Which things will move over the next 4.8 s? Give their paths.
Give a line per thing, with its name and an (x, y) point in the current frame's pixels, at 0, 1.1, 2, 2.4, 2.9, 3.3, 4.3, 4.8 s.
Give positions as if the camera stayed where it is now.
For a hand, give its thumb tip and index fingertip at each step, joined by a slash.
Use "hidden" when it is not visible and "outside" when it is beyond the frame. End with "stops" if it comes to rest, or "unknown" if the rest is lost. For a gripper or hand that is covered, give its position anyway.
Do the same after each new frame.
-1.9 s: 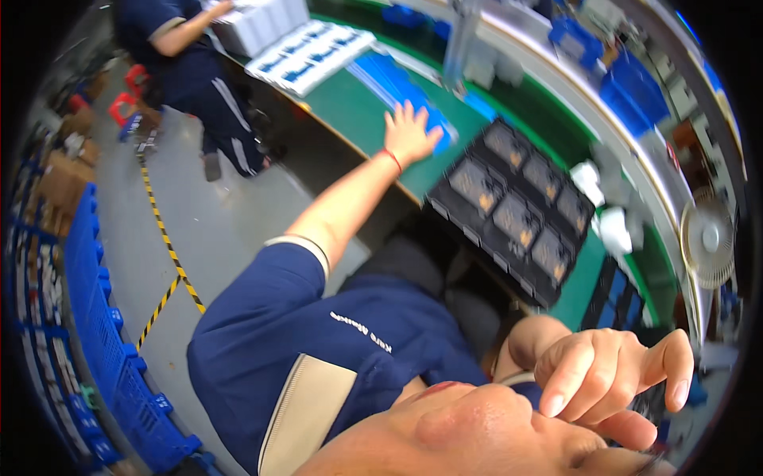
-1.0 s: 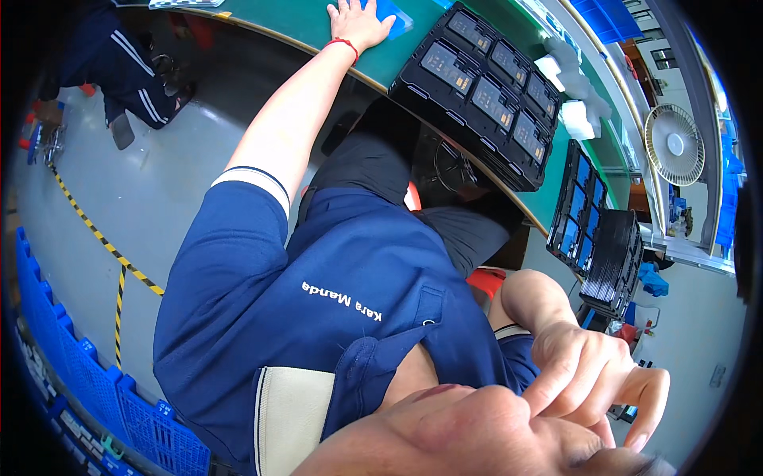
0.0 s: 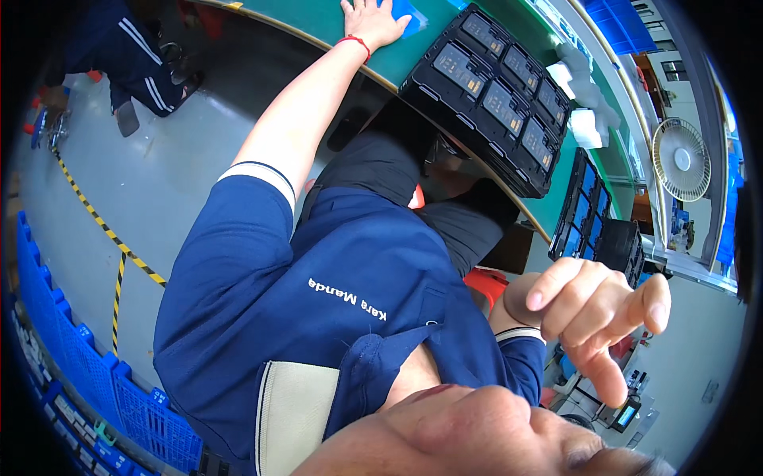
clear backing strip with blue films: outside outside (486, 7) (505, 43) (507, 41) (484, 42) (488, 63) (478, 60)
blue protective film: hidden hidden hidden hidden hidden (590, 44) (575, 51) (574, 86)
left hand: (407, 16)/outside (391, 18)/outside outside (517, 39)/(508, 35) (521, 21)/(524, 22) (496, 25)/(505, 26) (518, 46)/(517, 46) (509, 46)/(514, 43)
right hand: (605, 414)/(661, 307) (523, 59)/(533, 56) (529, 40)/(541, 28) (524, 53)/(529, 49) (516, 62)/(522, 55) (554, 68)/(558, 66) (559, 78)/(561, 80) (559, 114)/(562, 119)

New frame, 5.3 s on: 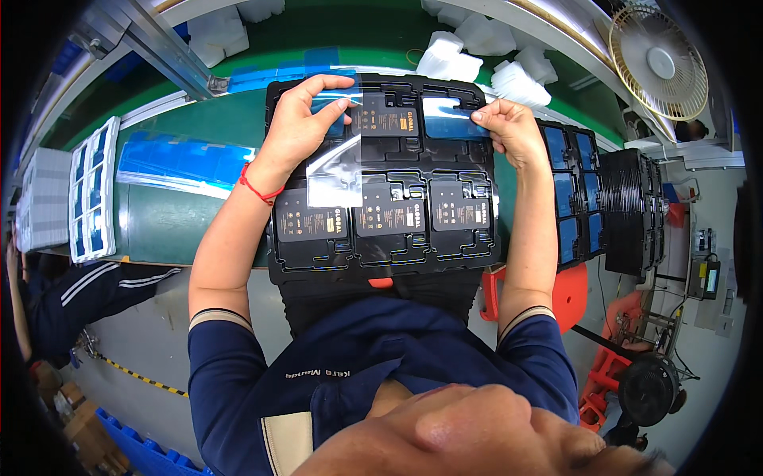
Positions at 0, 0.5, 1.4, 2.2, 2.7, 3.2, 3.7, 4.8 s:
clear backing strip with blue films: (334, 140) (335, 140) (336, 135) (340, 144) (346, 145) (340, 180) (309, 153) hidden
blue protective film: (452, 118) (452, 119) (477, 123) stops
blue protective film: hidden hidden hidden (358, 93) (436, 54) (373, 102) (388, 109) (387, 114)
left hand: (347, 101)/(353, 85) (346, 101)/(353, 85) (335, 89)/(345, 70) (351, 101)/(355, 105) (328, 77)/(340, 99) (349, 100)/(349, 101) (303, 71)/(306, 57) unknown
right hand: (474, 114)/(480, 116) (471, 115)/(478, 117) (483, 87)/(506, 70) (379, 101)/(382, 87) (425, 83)/(455, 38) (402, 94)/(410, 98) (413, 102)/(424, 110) (410, 105)/(422, 115)

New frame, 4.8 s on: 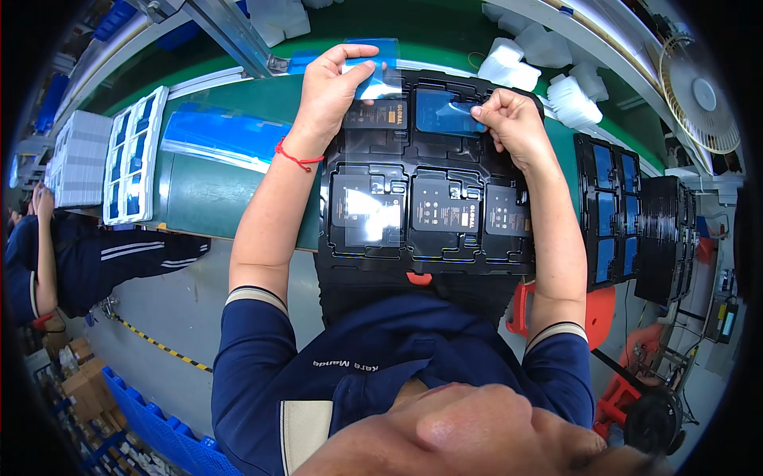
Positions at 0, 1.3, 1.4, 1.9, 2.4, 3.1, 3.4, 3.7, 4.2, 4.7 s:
clear backing strip with blue films: hidden (385, 176) (384, 176) (391, 164) (393, 155) (282, 120) (283, 133) (277, 137) (286, 139) (288, 139)
blue protective film: (448, 113) hidden hidden (432, 116) stops
blue protective film: hidden (433, 97) (433, 97) (470, 82) (449, 105) (401, 91) (370, 104) stops
right hand: (472, 107)/(483, 119) (443, 112)/(451, 76) (441, 113)/(444, 85) (498, 85)/(493, 76) (455, 111)/(485, 47) (429, 89)/(438, 93) (398, 97)/(407, 100) (400, 99)/(409, 102) stops

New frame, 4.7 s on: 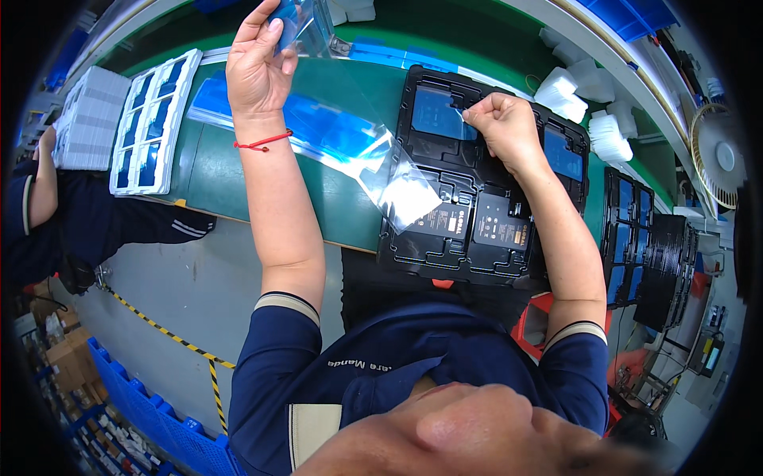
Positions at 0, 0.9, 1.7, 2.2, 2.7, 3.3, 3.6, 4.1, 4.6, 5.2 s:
clear backing strip with blue films: (354, 129) (361, 127) (360, 127) (362, 128) (362, 129) (361, 127) (383, 114) (455, 130) (437, 163) (401, 102)
blue protective film: hidden hidden hidden hidden hidden hidden (405, 20) (481, 91) (487, 106) (535, 63)
left hand: (268, 21)/outside (284, 18)/outside (284, 21)/outside (288, 20)/(289, 1) (286, 20)/outside (296, 21)/(298, 1) (382, 38)/(382, 11) (475, 112)/(480, 71) (466, 127)/(503, 73) (414, 62)/(417, 46)
right hand: (466, 115)/(472, 119) (457, 128)/(462, 127) (467, 110)/(472, 115) (468, 108)/(475, 114) (466, 111)/(472, 116) (465, 119)/(475, 99) (513, 100)/(528, 83) (482, 115)/(492, 102) (488, 123)/(483, 113) (565, 76)/(561, 92)

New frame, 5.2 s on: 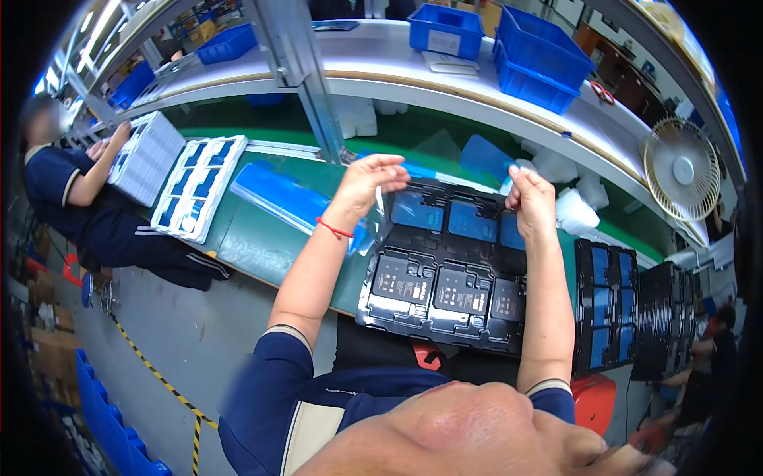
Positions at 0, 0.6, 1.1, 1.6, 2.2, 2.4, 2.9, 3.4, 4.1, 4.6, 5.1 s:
clear backing strip with blue films: (387, 202) (412, 220) (406, 238) stops
blue protective film: (488, 159) (428, 192) (513, 225) (515, 300) stops
left hand: (397, 171)/(401, 158) (421, 191)/(429, 191) (428, 224)/(443, 206) (422, 224)/(440, 212) (422, 224)/(440, 214) (422, 224)/(440, 213) (422, 224)/(440, 214) (422, 224)/(438, 214) (422, 224)/(439, 213) stops
right hand: (513, 165)/(511, 179) (455, 196)/(462, 172) (536, 230)/(540, 232) (536, 301)/(540, 304) (536, 304)/(539, 309) (536, 304)/(539, 308) (535, 303)/(539, 308) (536, 303)/(540, 308) (535, 304)/(538, 308) (532, 306)/(535, 311) (545, 315)/(562, 303)

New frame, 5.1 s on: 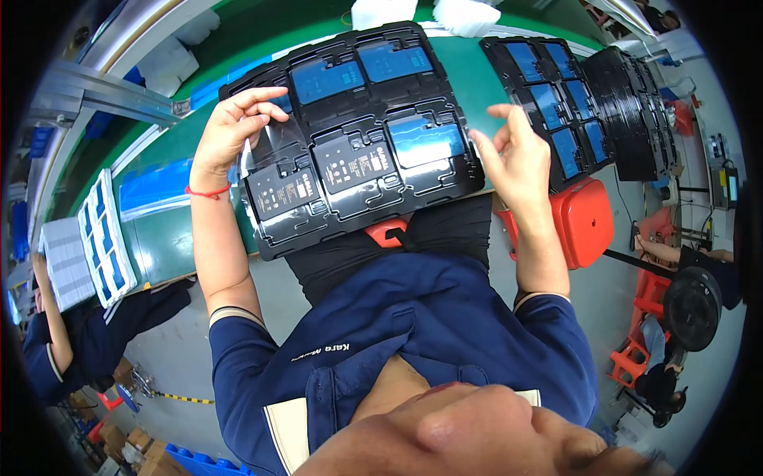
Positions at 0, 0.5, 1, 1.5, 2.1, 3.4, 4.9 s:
clear backing strip with blue films: (262, 149) (443, 169) (515, 186) hidden hidden hidden hidden
clear backing strip with blue films: hidden hidden (165, 190) (165, 190) (177, 183) (173, 165) (262, 84)
left hand: (266, 117)/(282, 88) (422, 257)/(446, 224) (204, 161)/(178, 158) (212, 170)/(189, 167) (202, 169)/(194, 164) (177, 164)/(177, 166) (256, 60)/(269, 47)
right hand: (476, 138)/(491, 116) (391, 263)/(388, 232) (524, 196)/(518, 192) (518, 174)/(511, 176) (502, 187)/(502, 186) (367, 188)/(348, 160) (309, 109)/(309, 101)

